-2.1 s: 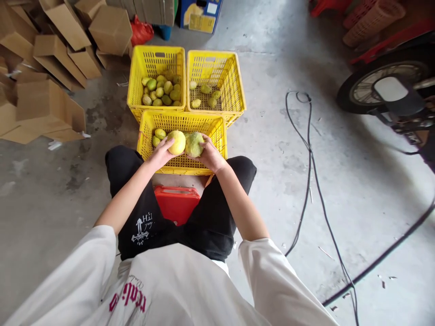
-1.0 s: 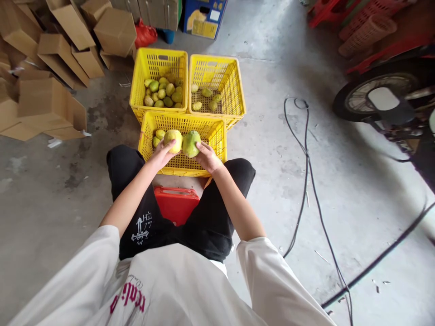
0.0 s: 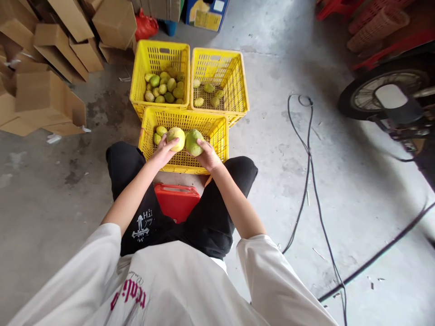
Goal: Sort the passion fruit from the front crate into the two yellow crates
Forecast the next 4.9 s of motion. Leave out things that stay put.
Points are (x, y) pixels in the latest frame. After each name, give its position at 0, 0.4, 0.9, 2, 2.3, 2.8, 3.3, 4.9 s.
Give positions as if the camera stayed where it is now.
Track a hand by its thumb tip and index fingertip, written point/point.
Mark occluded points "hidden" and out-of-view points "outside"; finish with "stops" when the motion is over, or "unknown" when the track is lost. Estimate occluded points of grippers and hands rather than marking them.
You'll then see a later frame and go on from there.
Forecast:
left hand: (180, 136)/(177, 124) (175, 134)/(180, 129) (178, 137)/(172, 127) (182, 139)/(178, 136) (178, 137)/(179, 133) (181, 139)/(176, 135) (183, 139)/(183, 132) (183, 138)/(180, 131)

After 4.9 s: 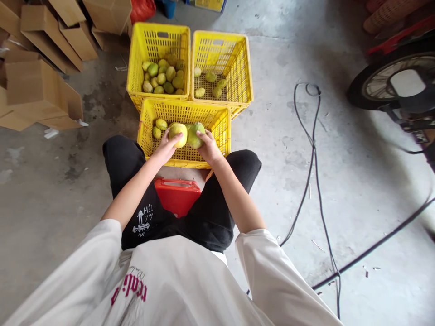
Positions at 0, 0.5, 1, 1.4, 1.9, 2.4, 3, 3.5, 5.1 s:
left hand: (182, 132)/(179, 124) (176, 132)/(178, 128) (179, 130)/(175, 125) (183, 135)/(176, 126) (179, 130)/(175, 126) (175, 130)/(173, 128) (173, 133)/(174, 132) (182, 132)/(174, 134) (175, 127)/(178, 133)

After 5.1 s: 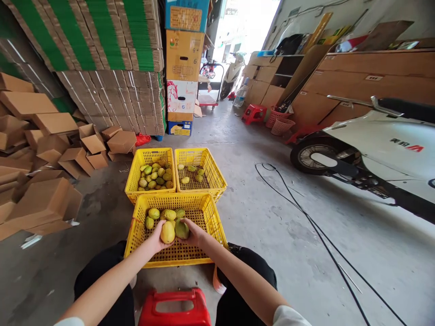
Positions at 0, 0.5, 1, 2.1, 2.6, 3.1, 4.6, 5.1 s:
smooth yellow passion fruit: (168, 232) (168, 250) hidden hidden hidden hidden hidden hidden
large bumpy yellow passion fruit: (170, 215) (170, 215) (170, 215) (170, 215) (170, 215) (170, 215) hidden (174, 230)
spotted yellow-green passion fruit: hidden (169, 224) (169, 224) (169, 224) (169, 224) (169, 224) (145, 253) (160, 247)
left hand: (167, 220)/(170, 226) (167, 237)/(170, 242) unknown

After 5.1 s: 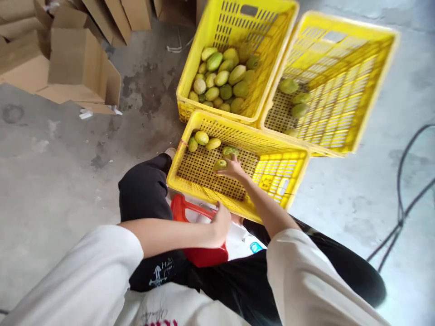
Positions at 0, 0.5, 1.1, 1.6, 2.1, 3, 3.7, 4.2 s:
large bumpy yellow passion fruit: (220, 165) (284, 209) (223, 221) (240, 226) (232, 225) (232, 226) (228, 221) (232, 223)
spotted yellow-green passion fruit: (204, 183) (264, 220) (259, 236) (269, 222) (262, 231) (257, 228) (246, 228) (245, 217)
left hand: (222, 226)/(226, 219) (273, 212)/(268, 178) (226, 196)/(223, 191) (236, 203)/(229, 192) (230, 198)/(226, 191) (241, 210)/(236, 183) (239, 200)/(233, 186) (242, 211)/(236, 183)
right hand: (209, 171)/(218, 164) (244, 199)/(243, 179) (246, 224)/(240, 201) (272, 211)/(255, 185) (251, 218)/(247, 189) (248, 219)/(247, 189) (237, 218)/(241, 191) (242, 210)/(241, 189)

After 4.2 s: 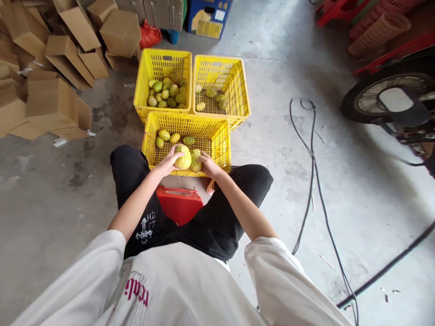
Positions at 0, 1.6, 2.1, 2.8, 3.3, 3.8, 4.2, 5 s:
spotted yellow-green passion fruit: (196, 160) (199, 158) (197, 154) (200, 153) (198, 161) (199, 157) (198, 161) (199, 150)
left hand: (190, 153)/(185, 144) (190, 146)/(188, 147) (192, 152)/(185, 146) (183, 146)/(186, 145) (194, 152)/(189, 151) (186, 150)/(184, 148) (185, 149)/(187, 145) (183, 146)/(183, 142)
right hand: (195, 159)/(193, 151) (196, 149)/(200, 151) (197, 150)/(197, 149) (200, 150)/(203, 145) (189, 156)/(194, 155) (198, 148)/(198, 150) (192, 152)/(193, 153) (201, 145)/(198, 144)

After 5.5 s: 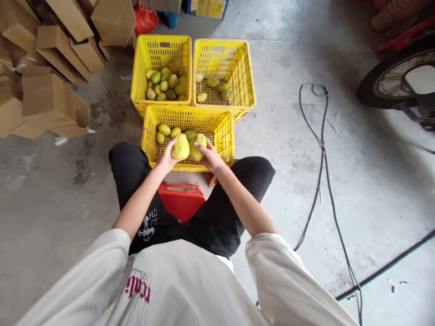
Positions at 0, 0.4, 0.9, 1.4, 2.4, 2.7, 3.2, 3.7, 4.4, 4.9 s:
left hand: (177, 139)/(181, 136) (181, 137)/(183, 129) (180, 141)/(183, 136) (182, 139)/(185, 134) (179, 140)/(182, 133) (178, 141)/(181, 131) (182, 142)/(180, 131) (175, 135)/(181, 131) (170, 131)/(178, 132) (170, 132)/(178, 130)
right hand: (192, 142)/(196, 137) (200, 141)/(197, 136) (194, 142)/(198, 140) (199, 143)/(196, 140) (199, 141)/(196, 137) (200, 138)/(196, 135) (199, 137)/(193, 137) (198, 137)/(200, 137) (196, 141)/(193, 135) (196, 140)/(195, 130)

